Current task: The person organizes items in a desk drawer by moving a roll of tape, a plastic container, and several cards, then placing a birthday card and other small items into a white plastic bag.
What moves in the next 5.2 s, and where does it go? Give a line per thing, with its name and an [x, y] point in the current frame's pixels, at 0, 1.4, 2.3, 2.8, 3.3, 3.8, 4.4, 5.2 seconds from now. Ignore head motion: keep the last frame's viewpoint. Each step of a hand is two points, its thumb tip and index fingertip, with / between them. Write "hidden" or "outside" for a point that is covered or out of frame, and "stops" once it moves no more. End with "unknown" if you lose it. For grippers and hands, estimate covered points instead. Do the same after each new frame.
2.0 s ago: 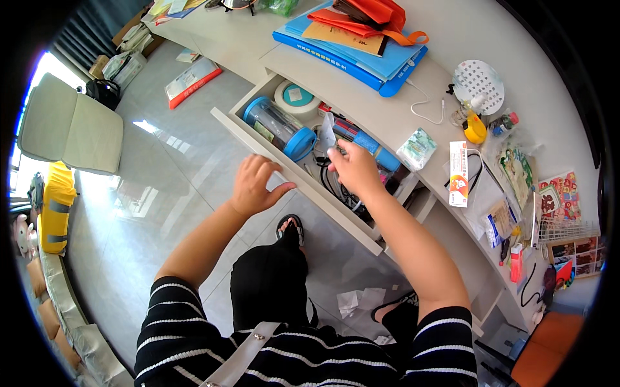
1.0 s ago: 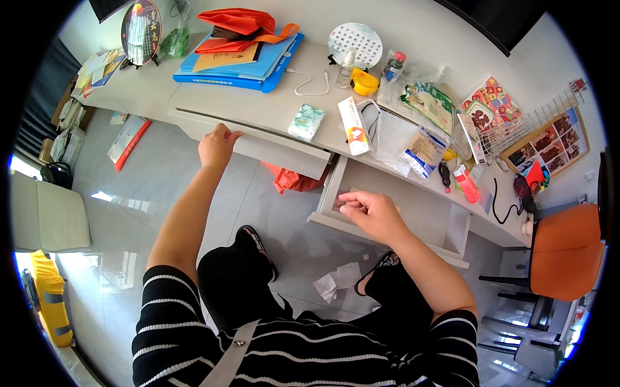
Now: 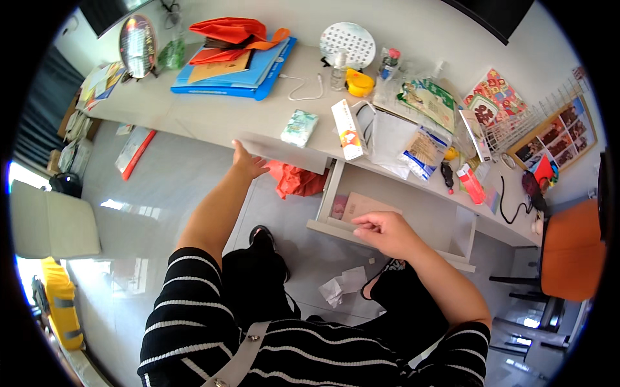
desk drawer with cables and tools: [260, 149] [233, 172] stops
yellow tape measure: [359, 84] [355, 80] [253, 168] [254, 178] [249, 175] stops
bag of cotton swabs: [424, 153] [424, 153] [424, 153] [424, 153] [424, 153] [420, 151] [404, 184] [454, 236]
left hand: [236, 140]/[251, 156] [223, 178]/[218, 171] [259, 171]/[247, 151] [255, 179]/[254, 165] [363, 152]/[351, 128] [382, 161]/[383, 140] [403, 182]/[402, 171] [359, 251]/[363, 229]
right hand: [358, 234]/[356, 222] [355, 90]/[369, 66] [308, 196]/[308, 157] [339, 211]/[339, 191] [380, 193]/[385, 183] [426, 159]/[427, 169] [429, 184]/[434, 162] [466, 229]/[466, 228]

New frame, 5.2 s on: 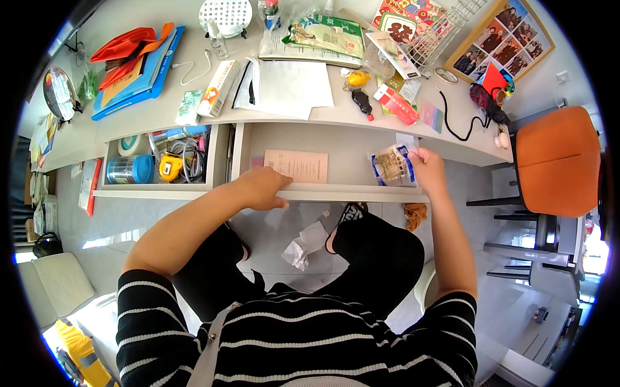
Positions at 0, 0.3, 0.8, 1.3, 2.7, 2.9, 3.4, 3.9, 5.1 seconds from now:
bag of cotton swabs: [393, 165] [381, 169] [360, 167] stops
small red box: [396, 104] [396, 104] [393, 102] [316, 120] [380, 137] [387, 138] [379, 136] [388, 136] [397, 141]
long white and orange box: [219, 88] [219, 88] [219, 88] [220, 84] hidden hidden hidden hidden [389, 149]
gold and white sachet: hidden hidden hidden [402, 90] [402, 90] [402, 90] [402, 90] [402, 90] [357, 151]
left hand: [285, 207]/[287, 183] [283, 208]/[287, 184] [285, 201]/[287, 178] [223, 105]/[205, 95] [342, 199]/[328, 186] [342, 200]/[327, 188] [344, 200]/[328, 189] [343, 201]/[329, 186] [365, 141]/[363, 145]
right hand: [409, 155]/[410, 155] [401, 165]/[406, 167] [402, 113]/[404, 96] [322, 127]/[321, 114] [379, 145]/[389, 133] [382, 147]/[396, 136] [376, 134]/[388, 134] [387, 145]/[390, 138] [379, 173]/[381, 163]

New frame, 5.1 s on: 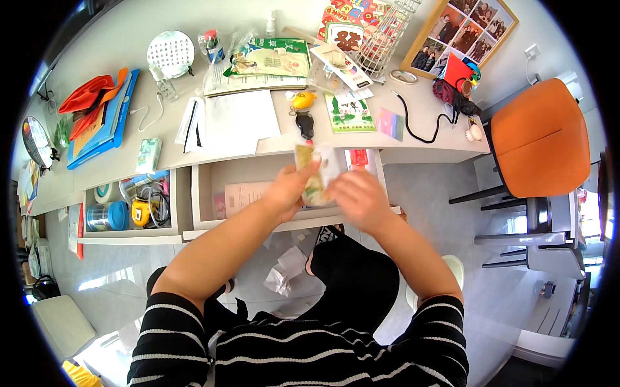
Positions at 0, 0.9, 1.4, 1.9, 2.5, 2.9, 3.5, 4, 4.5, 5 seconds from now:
gold and white sachet: [316, 175] [288, 189] [242, 168] [227, 176] [220, 163] [217, 164] [240, 187] [226, 183] [228, 182] [243, 174]
small green packet: [350, 113] [362, 122] [331, 123] [218, 189] [263, 185] [257, 200] [267, 203] stops
left hand: [318, 165]/[320, 168] [275, 183]/[284, 180] [221, 161]/[235, 158] [228, 167]/[236, 156] [198, 158]/[207, 156] [196, 158]/[205, 155] [224, 182]/[231, 175] [206, 178]/[213, 170] [205, 177]/[216, 169] [212, 171]/[227, 166]
right hand: [337, 196]/[337, 186] [386, 112]/[395, 120] [350, 148]/[358, 143] [276, 173]/[283, 152] [295, 161]/[291, 156] [280, 179]/[274, 169] [270, 141]/[277, 128] [261, 136]/[270, 122] [267, 155]/[267, 144] [284, 246]/[283, 239]

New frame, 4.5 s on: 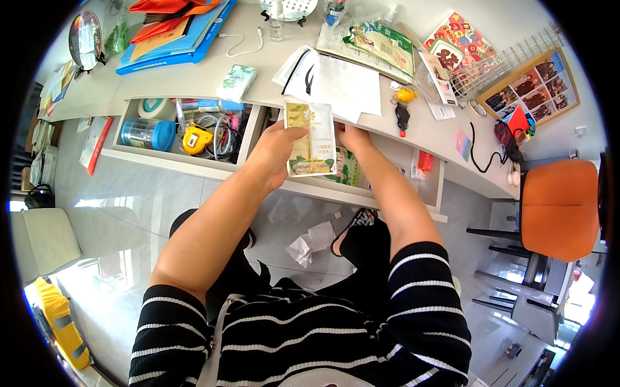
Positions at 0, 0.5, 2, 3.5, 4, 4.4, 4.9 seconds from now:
gold and white sachet: [311, 139] [332, 139] [357, 135] [361, 134] [367, 131] stops
left hand: [304, 127]/[311, 123] [319, 123]/[330, 124] [344, 155]/[346, 151] [343, 157]/[344, 149] stops
right hand: [337, 127]/[339, 118] [353, 218]/[351, 211] [361, 169]/[358, 154] [362, 168]/[361, 154] [368, 164]/[367, 152] stops

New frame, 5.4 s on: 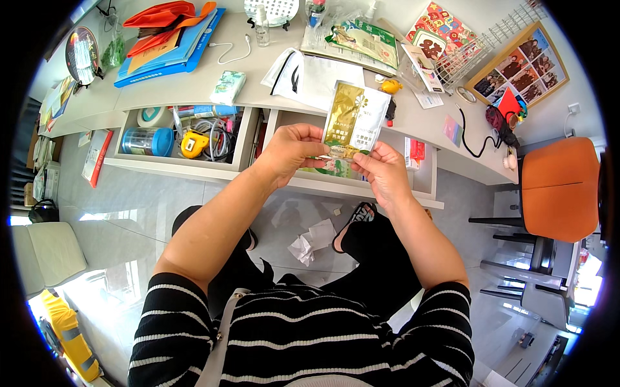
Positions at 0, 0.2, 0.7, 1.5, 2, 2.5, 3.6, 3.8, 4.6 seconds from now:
gold and white sachet: [356, 121] [356, 121] [356, 121] [327, 120] [338, 148] [345, 158] [472, 133] stops
white Happy Birthday pack: [423, 68] [423, 68] [423, 68] [423, 68] [423, 68] [423, 68] [423, 68] [429, 69] [376, 86]
left hand: [328, 147]/[329, 140] [328, 148]/[328, 140] [327, 148]/[330, 140] [327, 132]/[336, 127] [335, 143]/[341, 145] [344, 155]/[346, 154] [362, 144]/[360, 151] [360, 141]/[358, 147] [351, 99]/[359, 100]
right hand: [357, 154]/[357, 143] [357, 154]/[357, 143] [358, 154]/[356, 143] [331, 168]/[338, 145] [355, 144]/[354, 144] [364, 139]/[358, 137] [441, 93]/[443, 96] [435, 83]/[434, 89] [392, 135]/[389, 132]

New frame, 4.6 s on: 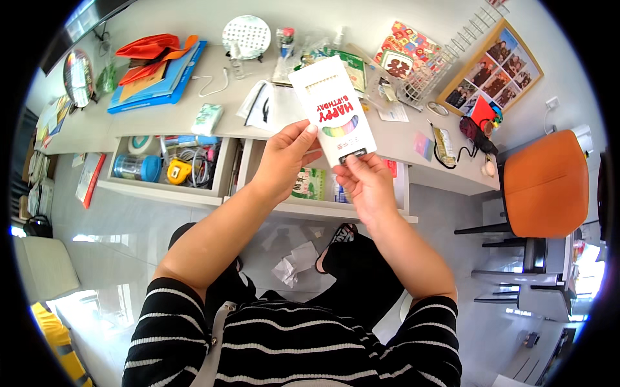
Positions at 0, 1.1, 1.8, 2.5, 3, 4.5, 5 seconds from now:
white Happy Birthday pack: [333, 111] [310, 173] [270, 283] stops
white plastic bag with black zipper: [271, 108] [271, 108] [282, 108] [278, 108] [277, 255] [251, 244] [273, 256]
left hand: [310, 126]/[319, 126] [277, 139]/[283, 142] [249, 130]/[255, 133] [222, 129]/[228, 133] [205, 235]/[211, 219] [273, 264]/[264, 259] [253, 248]/[255, 251]
right hand: [352, 155]/[350, 153] [331, 189]/[330, 187] [270, 129]/[284, 117] [351, 142]/[347, 133] [323, 244]/[323, 244] [269, 264]/[271, 268] [292, 246]/[295, 246]

